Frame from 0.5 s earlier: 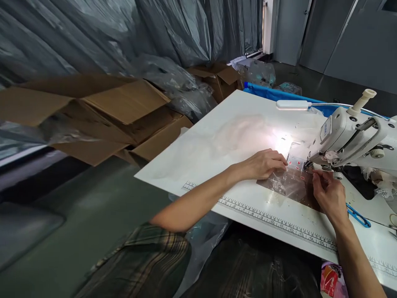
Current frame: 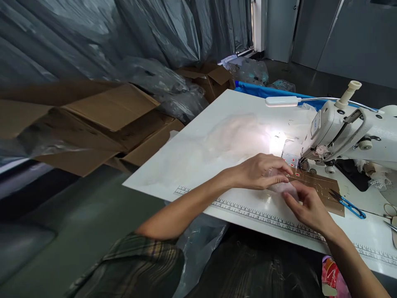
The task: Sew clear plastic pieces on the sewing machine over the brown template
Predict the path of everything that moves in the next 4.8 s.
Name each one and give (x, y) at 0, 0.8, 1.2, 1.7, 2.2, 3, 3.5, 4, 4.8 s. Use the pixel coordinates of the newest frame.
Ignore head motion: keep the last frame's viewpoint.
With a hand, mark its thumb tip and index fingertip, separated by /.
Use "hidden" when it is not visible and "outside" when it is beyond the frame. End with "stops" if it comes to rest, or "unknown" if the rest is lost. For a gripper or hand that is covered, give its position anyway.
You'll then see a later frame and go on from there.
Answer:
clear plastic piece: (283, 184) (285, 171) (286, 174) (287, 174) (286, 173) (286, 173) (286, 173) (286, 172) (288, 176)
right hand: (280, 191)/(281, 198) (302, 194)/(290, 177) (302, 201)/(289, 189) (307, 193)/(294, 182) (306, 180)/(294, 169) (305, 184)/(294, 176) (304, 183)/(294, 174) (301, 190)/(289, 185) (303, 186)/(292, 177)

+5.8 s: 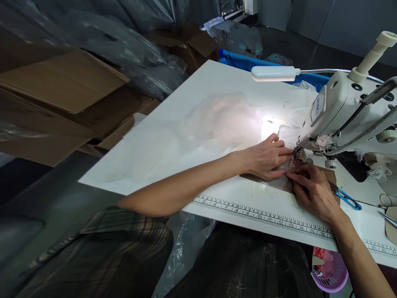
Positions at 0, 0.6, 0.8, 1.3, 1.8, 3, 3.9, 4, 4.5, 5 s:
left hand: (285, 171)/(288, 162) (283, 174)/(280, 173) (274, 196)/(273, 191) (276, 193)/(277, 192) (276, 194)/(277, 192) (289, 165)/(294, 155) (288, 164)/(289, 154) (288, 165)/(288, 156) stops
right hand: (296, 181)/(284, 173) (303, 175)/(291, 164) (302, 175)/(290, 163) (302, 176)/(290, 164) (299, 182)/(285, 176) (299, 179)/(287, 168) stops

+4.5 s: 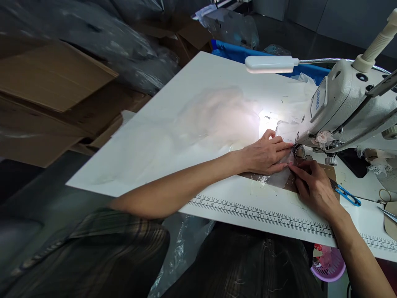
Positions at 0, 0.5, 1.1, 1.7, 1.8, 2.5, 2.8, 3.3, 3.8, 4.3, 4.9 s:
clear plastic piece: (281, 172) (281, 171) (282, 170) (281, 172) (281, 173) (282, 173) (283, 170) (282, 162) (285, 158) (284, 164) (285, 158)
left hand: (287, 164)/(288, 156) (288, 164)/(289, 155) (288, 163)/(288, 155) (290, 164)/(288, 157) (290, 164)/(287, 161) (287, 166)/(287, 159) (291, 160)/(289, 152) (287, 147)/(287, 140) (283, 171)/(283, 174) (286, 174)/(286, 172) (285, 172)/(281, 175)
right hand: (297, 176)/(286, 165) (298, 175)/(287, 165) (298, 175)/(287, 165) (298, 173)/(287, 165) (299, 173)/(287, 165) (297, 173)/(288, 160) (296, 173)/(288, 161) (307, 167)/(300, 157) (305, 164)/(300, 165) (291, 173)/(288, 174) (300, 167)/(290, 161)

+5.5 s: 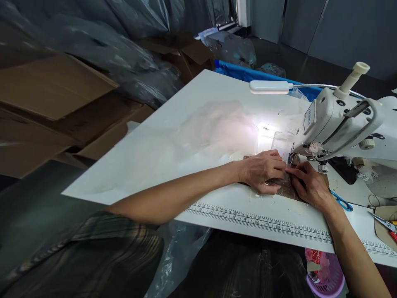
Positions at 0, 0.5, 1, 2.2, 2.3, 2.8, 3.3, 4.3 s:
clear plastic piece: (282, 166) (282, 150) (282, 148) (282, 141) (283, 141) (284, 135) hidden hidden
left hand: (278, 185)/(278, 182) (279, 181)/(281, 174) (280, 180)/(282, 170) (283, 177)/(288, 156) (284, 175)/(291, 149) (286, 162)/(289, 143) unknown
right hand: (293, 176)/(284, 169) (293, 175)/(286, 166) (292, 176)/(285, 167) (304, 164)/(303, 166) (305, 165)/(302, 166) (301, 171)/(299, 164) stops

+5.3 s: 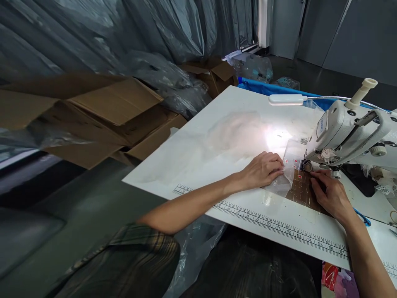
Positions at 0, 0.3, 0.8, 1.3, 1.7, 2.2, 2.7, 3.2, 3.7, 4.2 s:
clear plastic piece: (281, 180) (299, 207) (293, 192) (294, 186) (294, 190) (294, 189) (295, 188) (289, 185) (290, 186) (296, 183)
left hand: (284, 171)/(282, 171) (293, 194)/(301, 200) (285, 168)/(291, 162) (289, 195)/(300, 166) (292, 191)/(291, 186) (290, 189)/(288, 184) (288, 191)/(297, 176) (292, 182)/(292, 181) (294, 176)/(292, 171) (304, 172)/(300, 162)
right hand: (312, 179)/(306, 173) (311, 183)/(299, 172) (302, 188)/(294, 179) (300, 184)/(295, 177) (298, 184)/(295, 177) (300, 181)/(295, 178) (307, 178)/(298, 179) (291, 188)/(293, 193) (294, 181)/(298, 191) (300, 176)/(303, 184)

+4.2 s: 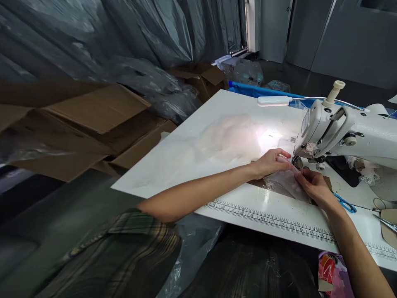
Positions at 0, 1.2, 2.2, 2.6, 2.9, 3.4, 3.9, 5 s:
left hand: (294, 168)/(290, 158) (299, 169)/(293, 159) (296, 171)/(293, 159) (297, 174)/(294, 160) (296, 175)/(295, 160) (296, 175)/(295, 160) (294, 173)/(293, 172) (296, 169)/(294, 166)
right hand: (290, 171)/(294, 179) (299, 170)/(297, 176) (298, 174)/(298, 175) (297, 174)/(294, 172) (296, 174)/(295, 175) (299, 172)/(299, 175) (297, 178)/(300, 180) (301, 175)/(299, 176)

